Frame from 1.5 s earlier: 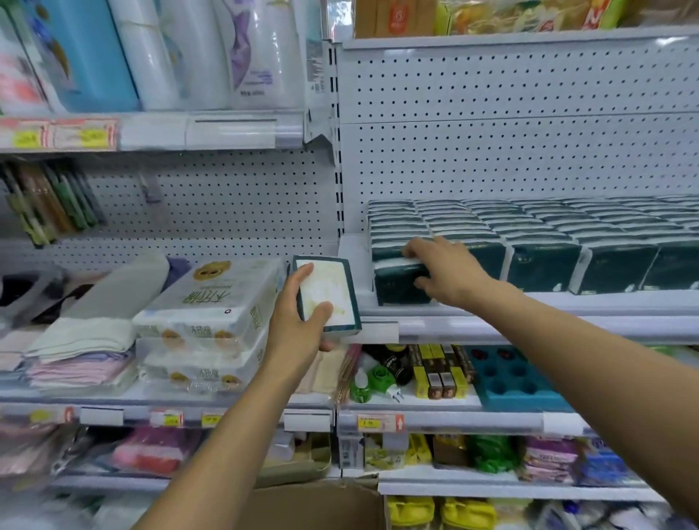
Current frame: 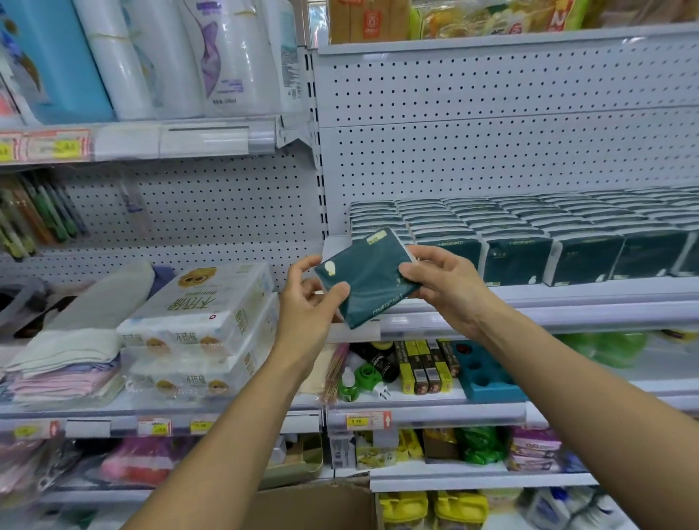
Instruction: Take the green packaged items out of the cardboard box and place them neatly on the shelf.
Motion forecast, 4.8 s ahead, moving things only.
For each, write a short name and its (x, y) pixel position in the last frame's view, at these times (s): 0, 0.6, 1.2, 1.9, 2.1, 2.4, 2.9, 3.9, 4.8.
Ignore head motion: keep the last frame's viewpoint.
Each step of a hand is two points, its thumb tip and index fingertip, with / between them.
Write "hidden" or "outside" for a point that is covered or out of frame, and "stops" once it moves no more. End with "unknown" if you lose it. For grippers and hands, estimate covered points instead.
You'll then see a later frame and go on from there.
green tissue pack: (369, 278) (469, 268) (449, 269) stops
green tissue pack: hidden hidden hidden hidden hidden hidden outside outside (278, 479)
green tissue pack: hidden hidden hidden hidden hidden hidden outside outside (230, 483)
left hand: (344, 283)/(324, 258) (370, 268)/(352, 242) (374, 270)/(358, 236) (355, 333)/(331, 282) (299, 403)/(281, 350) (199, 502)/(185, 446) outside outside (251, 495)/(241, 480)
right hand: (402, 269)/(400, 257) (468, 259)/(460, 235) (453, 274)/(443, 243) (397, 324)/(398, 282) (342, 393)/(344, 349) (262, 477)/(270, 432) outside outside (310, 500)/(338, 462)

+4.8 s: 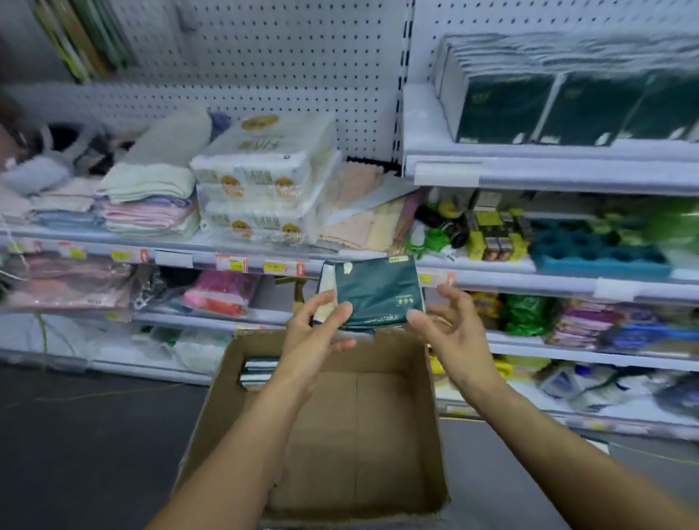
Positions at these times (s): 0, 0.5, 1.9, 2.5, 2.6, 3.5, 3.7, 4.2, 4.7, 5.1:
green tissue pack: (378, 292) outside (675, 108) (684, 105) stops
green tissue pack: (329, 293) (599, 279) (654, 152) outside outside outside outside outside stops
left hand: (350, 303)/(338, 293) (610, 276)/(603, 268) (643, 149)/(645, 119) outside outside outside (678, 127)/outside (647, 141)/(678, 78) outside outside
right hand: (409, 311)/(428, 290) outside (688, 95)/(677, 67) outside outside outside outside outside outside outside

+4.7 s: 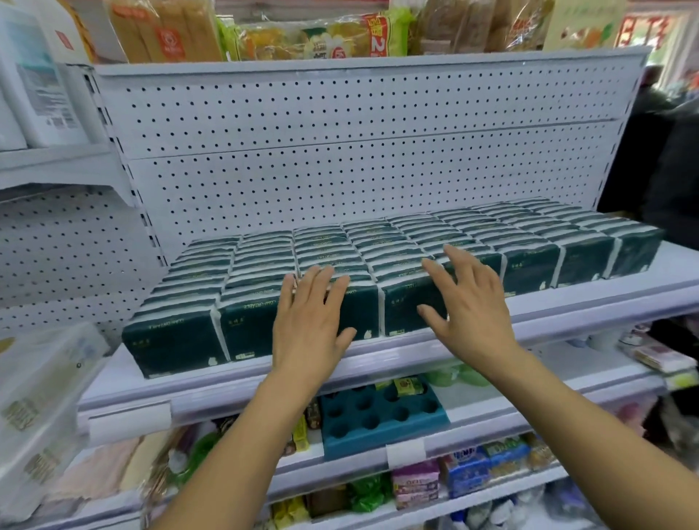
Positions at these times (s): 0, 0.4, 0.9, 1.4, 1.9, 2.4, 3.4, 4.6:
green tissue pack: hidden hidden outside outside outside outside outside (574, 349)
green tissue pack: hidden hidden outside outside outside outside outside (479, 400)
left hand: (353, 326)/(342, 276) (331, 438)/(304, 367) outside outside outside outside outside (470, 395)/(481, 367)
right hand: (423, 307)/(431, 264) (420, 410)/(423, 351) outside outside outside outside outside (588, 356)/(586, 341)

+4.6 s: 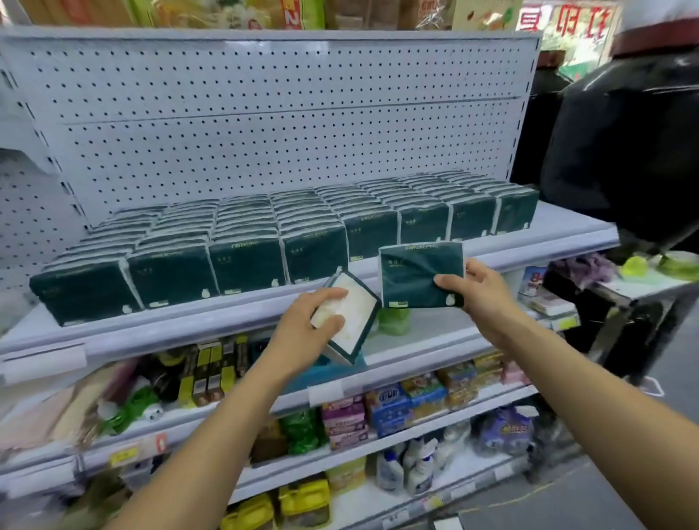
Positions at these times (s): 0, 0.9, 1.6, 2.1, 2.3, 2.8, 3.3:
green tissue pack: (422, 274) (376, 241) stops
green tissue pack: (344, 317) (354, 287) (402, 231) (444, 242) (462, 216) (429, 231) (428, 231)
left hand: (340, 315)/(349, 292) (347, 283)/(332, 258) (378, 239)/(376, 245) (433, 251)/(429, 235) (392, 222)/(384, 196) (375, 240)/(374, 206) (387, 246)/(378, 205)
right hand: (435, 281)/(439, 271) (399, 244)/(407, 232) (417, 237)/(411, 236) (450, 244)/(445, 223) (467, 214)/(478, 217) (437, 231)/(452, 214) (448, 226)/(453, 199)

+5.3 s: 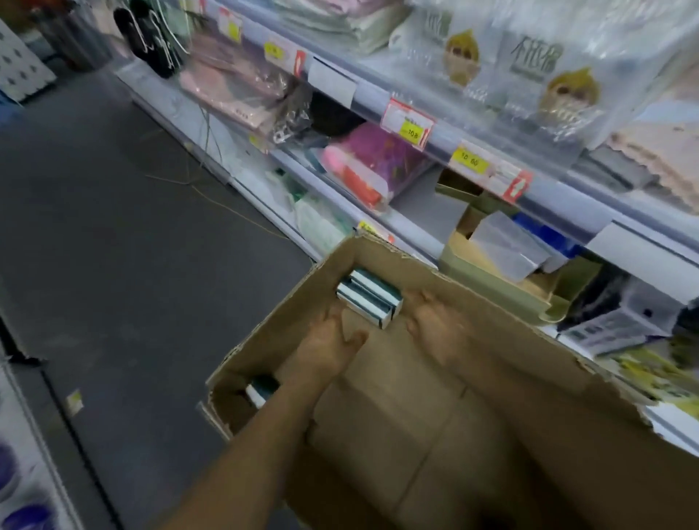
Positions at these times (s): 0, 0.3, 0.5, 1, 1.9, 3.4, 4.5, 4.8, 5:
green tissue pack: (377, 288) (377, 288) (376, 290) (406, 317) hidden hidden hidden hidden hidden
green tissue pack: (364, 304) (364, 303) (362, 308) (367, 347) hidden hidden hidden hidden hidden
left hand: (366, 331)/(347, 307) (371, 288)/(361, 303) (365, 301)/(362, 305) (390, 323)/(386, 318) unknown
right hand: (411, 314)/(406, 293) (400, 304)/(401, 301) (398, 300)/(400, 298) (418, 365)/(414, 368) unknown

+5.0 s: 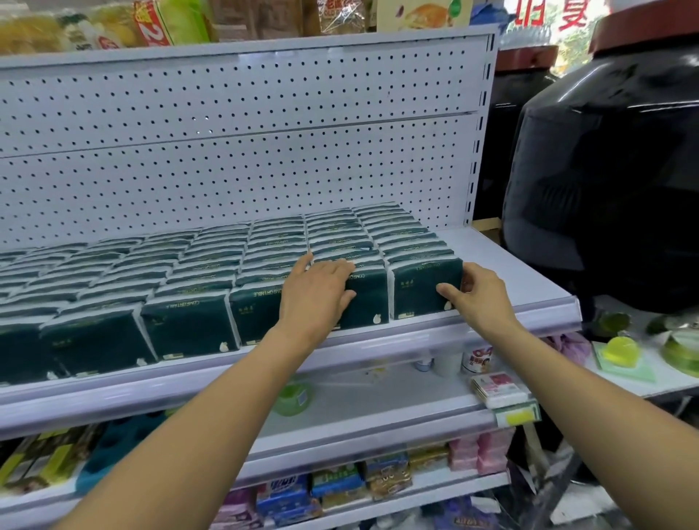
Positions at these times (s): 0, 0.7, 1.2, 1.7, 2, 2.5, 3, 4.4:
left hand: (354, 286)/(352, 259) (261, 440)/(223, 376) outside outside outside outside outside outside
right hand: (440, 284)/(448, 272) (316, 422)/(315, 361) outside outside outside outside outside outside

